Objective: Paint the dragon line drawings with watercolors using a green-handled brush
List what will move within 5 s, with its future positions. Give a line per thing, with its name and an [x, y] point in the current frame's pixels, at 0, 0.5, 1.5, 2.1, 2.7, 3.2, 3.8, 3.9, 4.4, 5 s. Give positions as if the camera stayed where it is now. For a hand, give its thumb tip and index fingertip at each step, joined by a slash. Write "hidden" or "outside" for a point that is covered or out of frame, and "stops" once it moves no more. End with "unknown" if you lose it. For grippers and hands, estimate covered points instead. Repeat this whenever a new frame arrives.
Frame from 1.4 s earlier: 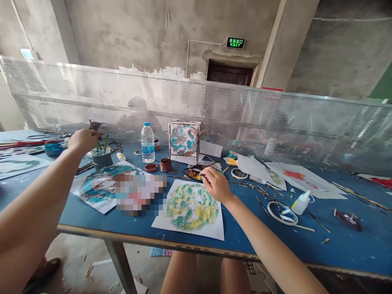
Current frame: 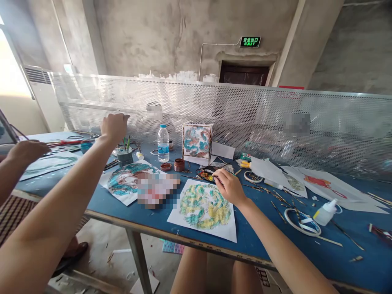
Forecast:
green-handled paintbrush: [124, 138] [125, 138] [129, 138] [129, 137] [126, 136] [159, 128] [221, 172] [225, 169] [238, 165] [237, 166]
left hand: [128, 116]/[123, 122] [134, 116]/[127, 121] [139, 118]/[130, 122] [139, 117]/[131, 122] [136, 116]/[126, 124] [163, 121]/[160, 127] [220, 177]/[225, 171] [214, 172]/[218, 163] [202, 181]/[207, 165] [202, 176]/[204, 164]
right hand: [216, 178]/[211, 177] [217, 177]/[212, 175] [219, 176]/[213, 174] [219, 176]/[213, 174] [218, 176]/[213, 174] [222, 173]/[217, 170] [224, 171]/[219, 170] [227, 168]/[224, 168] [237, 164]/[233, 164] [235, 165]/[231, 165]

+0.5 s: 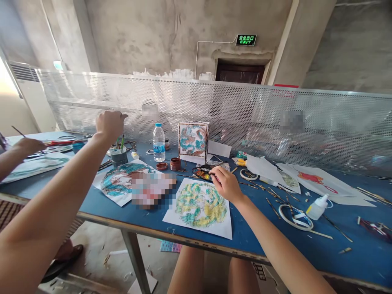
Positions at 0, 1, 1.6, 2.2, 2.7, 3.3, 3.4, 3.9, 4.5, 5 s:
green-handled paintbrush: [119, 137] [122, 138] [122, 137] [120, 135] [153, 127] [217, 171] [221, 167] [233, 163] [233, 164] [236, 163]
left hand: [127, 115]/[120, 120] [132, 117]/[124, 121] [132, 115]/[124, 121] [129, 115]/[119, 123] [157, 119]/[154, 126] [216, 175]/[220, 169] [210, 170]/[213, 161] [197, 179]/[202, 164] [197, 175]/[200, 163] [196, 179]/[199, 168]
right hand: [213, 176]/[208, 174] [214, 174]/[209, 173] [214, 174]/[209, 172] [214, 175]/[209, 173] [218, 171]/[212, 168] [219, 169]/[215, 168] [222, 166]/[220, 166] [232, 162]/[228, 162] [230, 163]/[227, 163] [234, 163]/[230, 163]

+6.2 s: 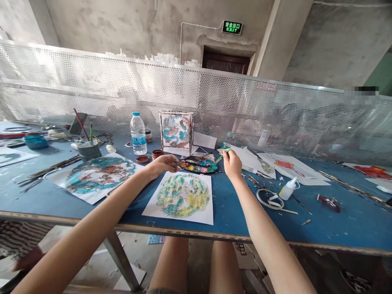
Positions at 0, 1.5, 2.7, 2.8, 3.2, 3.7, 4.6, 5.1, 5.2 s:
green-handled paintbrush: [222, 156] [218, 157] [219, 156] [218, 157] [219, 156] [220, 156] [222, 156] [219, 155] [214, 157]
left hand: [176, 172]/[178, 164] [177, 175]/[177, 166] [176, 173]/[177, 165] [176, 173]/[177, 165] [175, 174]/[177, 166] [176, 175]/[178, 167] [178, 164]/[176, 162] [172, 167]/[173, 165] [168, 168]/[171, 166]
right hand: [225, 152]/[222, 153] [218, 156]/[213, 157] [218, 156]/[214, 158] [218, 156]/[214, 158] [219, 156]/[215, 158] [219, 156]/[215, 158] [225, 152]/[221, 154] [225, 151]/[221, 152] [218, 153]/[214, 155]

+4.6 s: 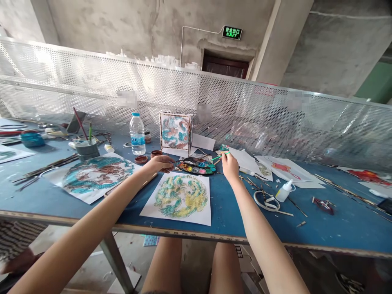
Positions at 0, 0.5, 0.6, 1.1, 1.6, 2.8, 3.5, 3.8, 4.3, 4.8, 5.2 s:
green-handled paintbrush: [220, 158] [218, 157] [213, 158] [179, 177] [182, 176] [178, 179] [181, 177] [183, 176] [180, 181] [178, 182] [174, 186]
left hand: [177, 165]/[175, 162] [171, 167]/[172, 165] [167, 169]/[170, 167] [164, 176]/[169, 170] stops
right hand: [223, 154]/[220, 155] [223, 152]/[220, 154] [216, 154]/[213, 156] [180, 179]/[172, 178] [181, 178]/[176, 178] [178, 180]/[173, 181] [180, 179]/[176, 181] [183, 177]/[179, 179] [180, 183]/[177, 186] [181, 182]/[176, 185] [175, 187]/[171, 189]

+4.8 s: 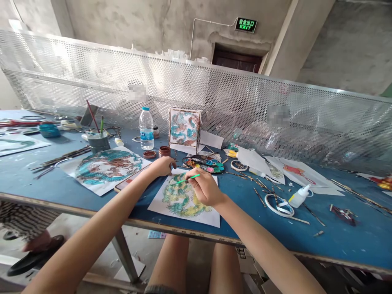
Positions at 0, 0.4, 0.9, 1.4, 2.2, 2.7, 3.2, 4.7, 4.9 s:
green-handled paintbrush: [187, 180] [184, 184] [188, 181] [187, 181] [218, 157] [219, 170] [217, 173] hidden [255, 170]
green and yellow dragon painting: [187, 196] [187, 196] [187, 196] [187, 196] [187, 196] [187, 196] [188, 195] hidden [254, 149]
left hand: [170, 174]/[175, 169] [170, 174]/[175, 169] [170, 174]/[175, 169] [170, 174]/[175, 169] [171, 161]/[177, 159] [171, 163]/[176, 162] [167, 165]/[174, 161] [167, 161]/[176, 158] [165, 162]/[175, 158]
right hand: [191, 180]/[186, 183] [185, 185]/[181, 187] [186, 185]/[182, 187] [186, 183]/[182, 186] [221, 152]/[218, 155] [214, 174]/[222, 175] [210, 181]/[217, 179] unknown

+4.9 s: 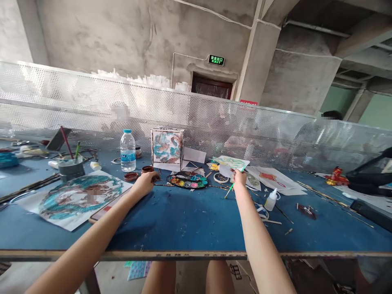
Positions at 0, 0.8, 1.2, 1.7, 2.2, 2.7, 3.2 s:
green-handled paintbrush: [235, 182] [225, 179] [224, 181] [223, 181] [225, 177] [227, 176] [216, 179]
green and yellow dragon painting: [232, 163] [224, 169] stops
left hand: [149, 184]/[160, 178] [157, 187]/[165, 183] [134, 159]/[130, 149] [113, 180]/[113, 169] [133, 169]/[141, 162] [149, 170]/[152, 164] [139, 173]/[141, 168]
right hand: [235, 165]/[236, 168] [235, 165]/[232, 168] [234, 166]/[231, 168] [233, 165]/[230, 166] [232, 166]/[231, 167] [233, 165]/[232, 166] [220, 162]/[219, 166]

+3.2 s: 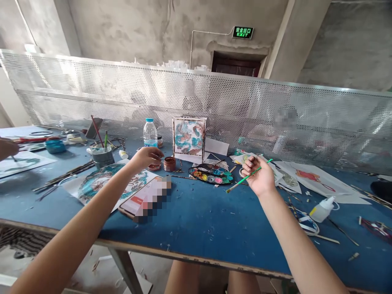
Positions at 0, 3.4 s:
green-handled paintbrush: [249, 176] [239, 174]
right hand: [254, 156]/[253, 160] [248, 160]/[240, 171]

